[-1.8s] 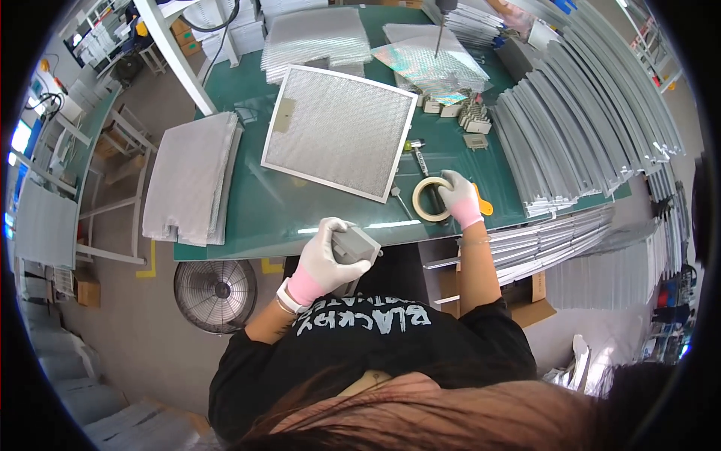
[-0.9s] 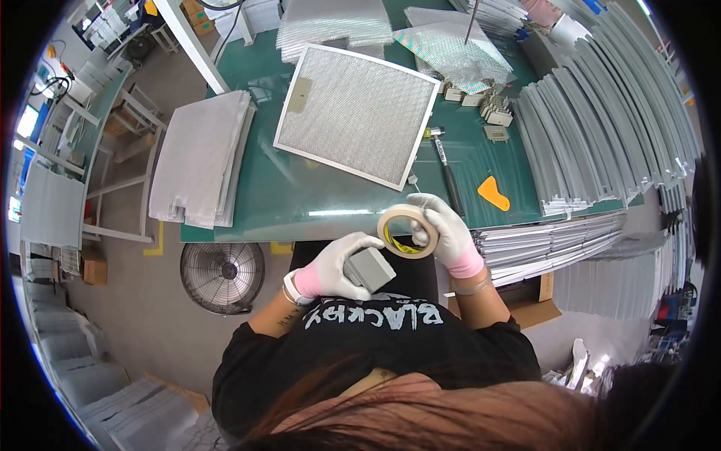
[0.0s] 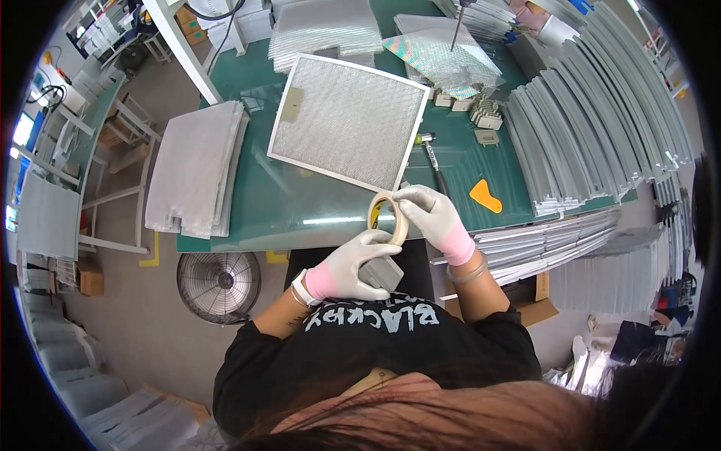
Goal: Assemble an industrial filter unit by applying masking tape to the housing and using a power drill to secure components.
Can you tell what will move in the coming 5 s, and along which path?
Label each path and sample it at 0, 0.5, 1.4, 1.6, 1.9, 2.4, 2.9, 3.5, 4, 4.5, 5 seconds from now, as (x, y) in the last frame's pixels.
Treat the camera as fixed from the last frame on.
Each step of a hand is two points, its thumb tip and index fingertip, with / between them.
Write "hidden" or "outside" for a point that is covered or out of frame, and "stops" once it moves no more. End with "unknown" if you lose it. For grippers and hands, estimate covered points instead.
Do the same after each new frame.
masking tape roll: (386, 222) (388, 227) (388, 233) (390, 236) (391, 253) (396, 259) (402, 265) (398, 241) (510, 116) outside hidden
grey screw feeder housing: (381, 274) (375, 277) (373, 283) (375, 286) (380, 291) (380, 294) (381, 300) (379, 289) (320, 248) (263, 236) (277, 202)
left hand: (382, 296)/(399, 249) (374, 298)/(392, 250) (370, 304)/(392, 251) (371, 307)/(394, 252) (375, 311)/(398, 245) (374, 315)/(394, 240) (375, 319)/(398, 245) (376, 309)/(392, 219) (311, 263)/(320, 198) (241, 228)/(255, 199) (259, 198)/(269, 176)
right hand: (402, 204)/(392, 200) (403, 209)/(397, 203) (398, 212)/(409, 207) (396, 215)/(405, 211) (391, 228)/(394, 225) (394, 234)/(403, 229) (432, 204)/(441, 201) (405, 232)/(398, 179) (522, 97)/(539, 59) outside outside

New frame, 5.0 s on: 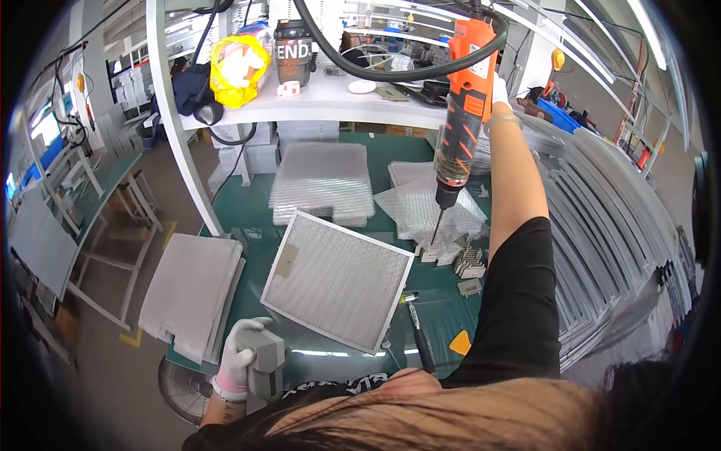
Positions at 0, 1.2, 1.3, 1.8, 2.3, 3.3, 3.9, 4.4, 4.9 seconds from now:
grey screw feeder housing: (265, 359) (319, 362) (320, 367) (325, 370) (332, 373) (337, 386) (327, 386) (280, 383) (249, 383)
framed metal mesh filter: (338, 281) (338, 281) (338, 281) (338, 281) (338, 281) (338, 281) (338, 281) (331, 283) (307, 319)
left hand: (249, 356)/(258, 333) (309, 352)/(312, 333) (312, 355)/(314, 339) (314, 356)/(321, 343) (336, 379)/(323, 348) (347, 398)/(336, 370) (327, 392)/(316, 370) (265, 376)/(264, 349) (217, 373)/(217, 337)
right hand: (463, 77)/(472, 74) (349, 361)/(337, 355) (340, 363)/(329, 360) (331, 369)/(324, 359) (332, 379)/(346, 334) (345, 386)/(336, 363) (384, 326)/(392, 304) (375, 310)/(382, 298) (357, 360)/(358, 364)

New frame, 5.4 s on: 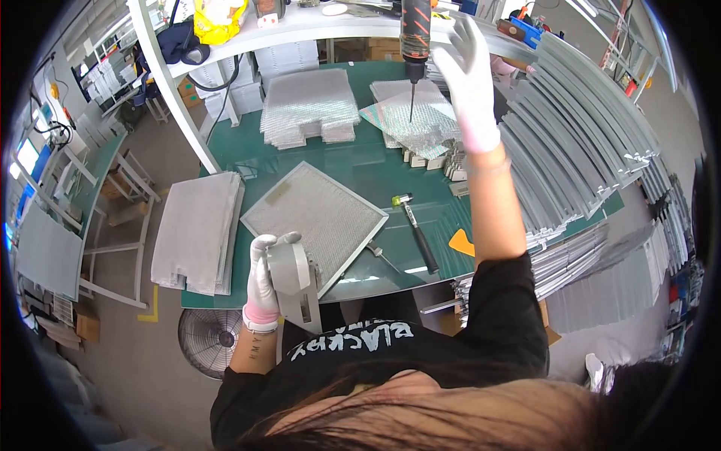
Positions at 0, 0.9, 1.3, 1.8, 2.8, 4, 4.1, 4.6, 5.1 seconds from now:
grey screw feeder housing: (294, 280) (305, 266) (308, 269) (315, 266) (324, 237) (352, 227) (352, 228) (351, 223) (345, 215)
orange and black power drill: (416, 27) (409, 143) (395, 172) (400, 170) (395, 181) (463, 124) (447, 128) (434, 134) (429, 144)
left hand: (261, 254)/(276, 241) (255, 261)/(290, 233) (251, 267)/(294, 237) (262, 268)/(302, 230) (251, 211)/(297, 184) (377, 243)/(337, 195) (381, 245)/(340, 197) (382, 240)/(341, 189) (379, 234)/(331, 179)
right hand: (443, 51)/(464, 27) (401, 172)/(368, 111) (375, 215)/(354, 147) (383, 216)/(359, 150) (358, 253)/(381, 158) (442, 174)/(437, 107) (433, 171)/(427, 114) (406, 190)/(420, 109) (398, 199)/(416, 121)

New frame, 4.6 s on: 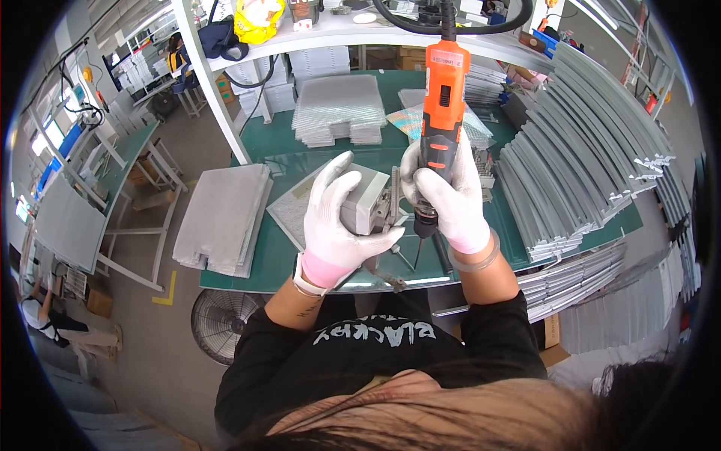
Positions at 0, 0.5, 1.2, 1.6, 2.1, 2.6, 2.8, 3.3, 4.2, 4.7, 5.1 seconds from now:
grey screw feeder housing: (366, 209) (361, 201) (366, 194) (366, 192) (378, 192) (371, 188) (367, 187) (363, 184) (369, 181) (371, 180) (370, 186)
orange and black power drill: (440, 129) (437, 138) (435, 130) (436, 126) (450, 116) (445, 111) (430, 111) (425, 110) (433, 126) (434, 131) (432, 133)
left hand: (394, 228)/(358, 175) (392, 222)/(350, 167) (394, 210)/(352, 156) (393, 207)/(355, 152) (405, 223)/(363, 145) (395, 218)/(376, 158) (392, 215)/(373, 162) (385, 212)/(366, 201) (386, 209)/(370, 196) (390, 210)/(374, 193) (380, 206)/(370, 178)
right hand: (415, 176)/(430, 108) (408, 186)/(426, 118) (406, 178)/(430, 114) (407, 178)/(428, 116) (423, 163)/(440, 100) (416, 155)/(436, 98) (403, 153)/(426, 96) (398, 153)/(423, 95) (401, 171)/(427, 112) (404, 175)/(429, 117) (403, 180)/(427, 118)

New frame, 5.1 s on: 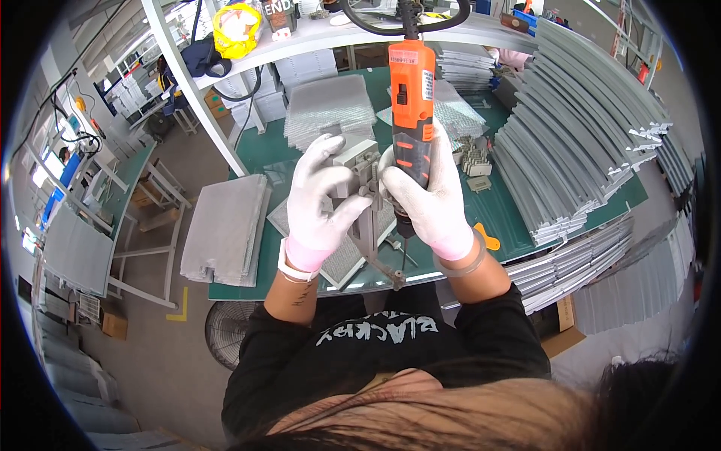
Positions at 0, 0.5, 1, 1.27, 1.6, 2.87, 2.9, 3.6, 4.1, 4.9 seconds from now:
grey screw feeder housing: (357, 186) (351, 185) (357, 181) (370, 174) (393, 135) (296, 125) (294, 126) (281, 139) (285, 139) (275, 135)
framed metal mesh filter: (333, 224) (333, 224) (333, 224) (334, 225) (335, 222) (277, 221) (277, 223) (284, 217) (286, 210) (330, 223)
orange and black power drill: (411, 126) (400, 125) (425, 102) (438, 95) (444, 67) (377, 71) (373, 72) (355, 81) (360, 82) (340, 75)
left hand: (370, 204)/(356, 178) (364, 182)/(337, 154) (310, 186)/(293, 143) (337, 201)/(330, 185) (403, 226)/(399, 200) (371, 229)/(369, 217) (372, 229)/(370, 217) (373, 229)/(370, 212) (360, 231)/(357, 230) (366, 236)/(360, 236)
right hand: (386, 176)/(406, 112) (378, 174)/(398, 112) (418, 139)/(407, 92) (433, 136)/(424, 77) (429, 105)/(439, 54) (382, 31)/(362, 57) (377, 35)/(357, 64) (359, 37)/(341, 78) (357, 32)/(349, 44) (334, 26)/(331, 37)

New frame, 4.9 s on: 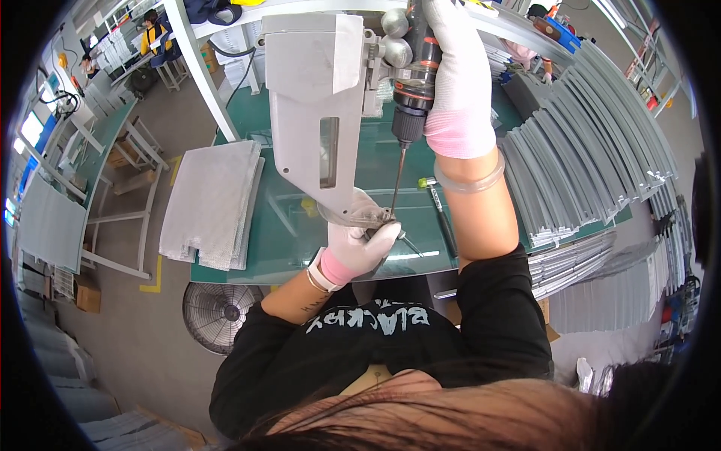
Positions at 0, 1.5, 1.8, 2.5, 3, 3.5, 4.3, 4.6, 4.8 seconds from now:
grey screw feeder housing: (318, 104) (339, 110) (336, 104) (322, 102) (318, 106) (321, 113) (328, 108) (354, 101) (373, 91)
framed metal mesh filter: (344, 209) (367, 204) (368, 206) (376, 221) (379, 225) (377, 234) (416, 224) (431, 236) (432, 236)
orange and black power drill: (422, 47) (461, 44) (462, 39) (438, 23) (434, 22) (457, 17) (473, 17) (484, 25) (498, 25)
left hand: (390, 230)/(385, 230) (387, 215)/(403, 213) (383, 209)/(398, 206) (377, 207)/(390, 215) (374, 212)/(389, 217) (376, 219)/(391, 209) (392, 231)/(405, 229) (396, 229)/(414, 228) (401, 229)/(418, 221)
right hand: outside (439, 118)/(400, 142) (443, 113)/(408, 134) (418, 98)/(387, 120) (406, 104)/(384, 125) (426, 129)/(389, 139) (429, 144)/(406, 147) (448, 138)/(425, 141) (479, 126)/(437, 132)

